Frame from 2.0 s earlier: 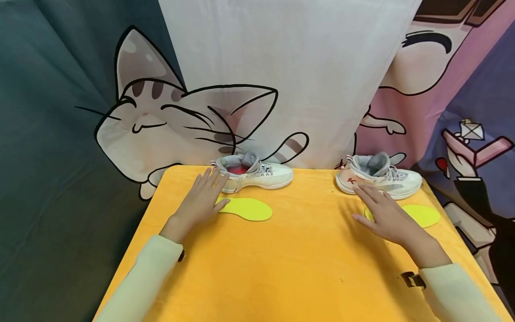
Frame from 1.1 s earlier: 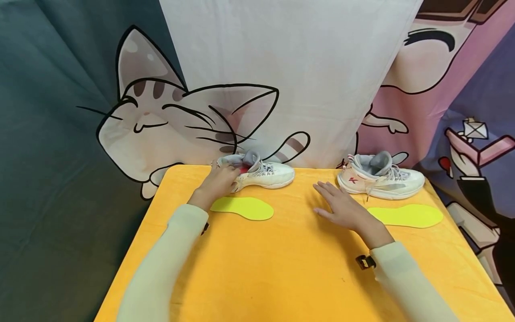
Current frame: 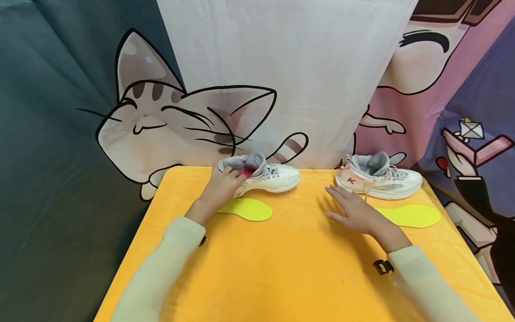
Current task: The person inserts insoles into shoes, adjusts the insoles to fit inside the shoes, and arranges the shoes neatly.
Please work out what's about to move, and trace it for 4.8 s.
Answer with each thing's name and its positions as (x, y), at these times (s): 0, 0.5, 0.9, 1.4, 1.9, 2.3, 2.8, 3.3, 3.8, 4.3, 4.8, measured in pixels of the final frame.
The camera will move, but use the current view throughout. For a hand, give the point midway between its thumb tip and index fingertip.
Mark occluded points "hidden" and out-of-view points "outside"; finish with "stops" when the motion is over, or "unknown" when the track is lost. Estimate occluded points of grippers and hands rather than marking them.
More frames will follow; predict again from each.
white sneaker with red lining: (259, 176) (273, 197) (283, 212) (286, 218) (281, 222) (278, 221) (282, 221) (285, 224) (289, 222) stops
left hand: (239, 181) (257, 211) (266, 227) (272, 233) (261, 198) (262, 206) (261, 217) (272, 223) (278, 225) (278, 222) (278, 209)
right hand: (326, 202) (326, 205) (321, 211) (313, 219) (306, 223) (301, 221) (304, 212) (302, 202) (296, 196) (303, 199) (308, 207)

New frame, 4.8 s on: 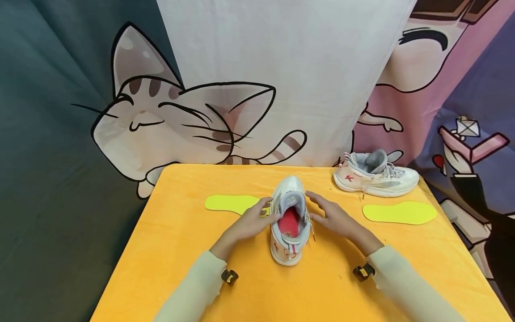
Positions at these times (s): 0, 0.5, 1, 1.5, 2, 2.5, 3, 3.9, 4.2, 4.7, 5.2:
white sneaker with red lining: (290, 221) (290, 221) (292, 221) (299, 220) stops
left hand: (277, 207) (279, 210) (281, 211) (289, 212) (289, 203) (302, 197) (301, 191) (293, 185) (293, 185) (297, 187) (306, 189)
right hand: (306, 205) (301, 211) (302, 214) (311, 211) (313, 215) (313, 220) stops

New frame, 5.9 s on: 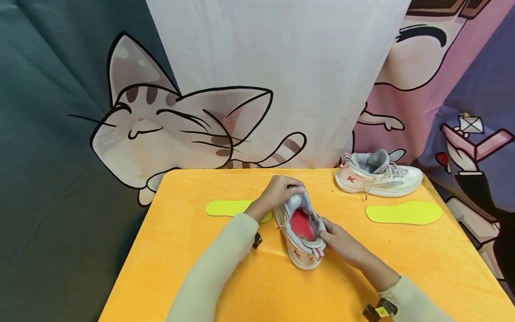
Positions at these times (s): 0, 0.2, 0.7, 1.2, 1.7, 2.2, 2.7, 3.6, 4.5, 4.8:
left hand: (305, 189) (303, 188) (301, 187) (301, 188) (302, 190) (297, 195) (291, 209) (291, 211) (287, 209) (287, 208)
right hand: (314, 225) (314, 226) (315, 227) (315, 226) (314, 221) (311, 208) stops

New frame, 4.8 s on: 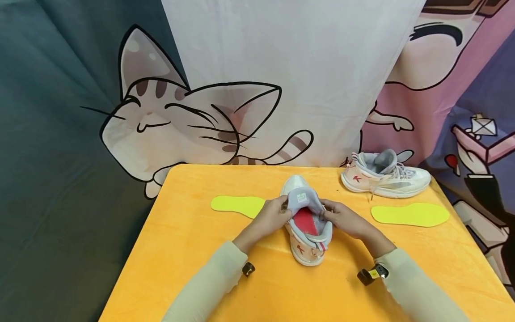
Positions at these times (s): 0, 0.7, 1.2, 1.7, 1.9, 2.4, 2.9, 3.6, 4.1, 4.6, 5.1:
yellow insole: (243, 206) (243, 206) (243, 206) (243, 206) (243, 206) (243, 206) (246, 207) (245, 207) (246, 206) (253, 199) (271, 194)
left hand: (292, 206) (296, 207) (281, 201) (258, 194) (255, 194) (253, 199) (244, 202) (242, 201) (240, 201) (241, 196) (254, 189)
right hand: (316, 208) (317, 209) (328, 214) (331, 218) (331, 221) (335, 226) (335, 230) (342, 228) (345, 226) (351, 215) (346, 199)

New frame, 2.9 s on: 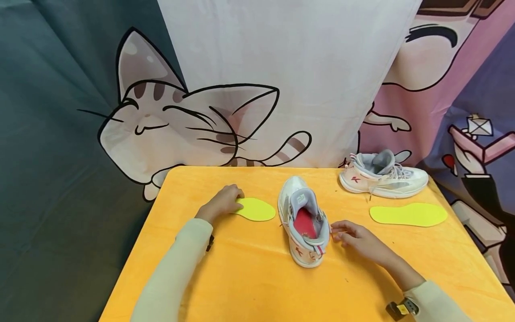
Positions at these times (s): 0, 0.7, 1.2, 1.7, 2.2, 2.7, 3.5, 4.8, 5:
yellow insole: (244, 208) (243, 208) (244, 208) (250, 201) (266, 193) (291, 185) (298, 186) (305, 197) (306, 196)
left hand: (243, 203) (241, 203) (239, 202) (240, 198) (253, 190) (274, 186) (289, 191) (277, 164) (278, 165)
right hand: (334, 231) (340, 228) (344, 227) (350, 216) (344, 199) (317, 201) (309, 209) (322, 215) (323, 207)

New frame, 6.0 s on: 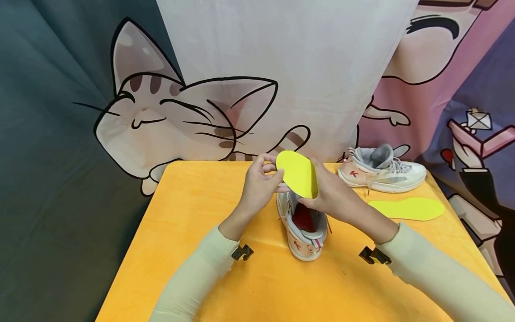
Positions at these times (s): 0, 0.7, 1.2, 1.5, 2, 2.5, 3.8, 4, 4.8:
yellow insole: (301, 175) (305, 171) (309, 171) (310, 172) (323, 172) (331, 177) (339, 183) (339, 184) (344, 192)
left hand: (282, 167) (284, 166) (287, 165) (290, 169) (278, 162) (277, 186) (292, 198) (290, 197) (285, 190)
right hand: (302, 180) (309, 175) (314, 174) (316, 176) (330, 176) (337, 179) (343, 186) (344, 185) (351, 195)

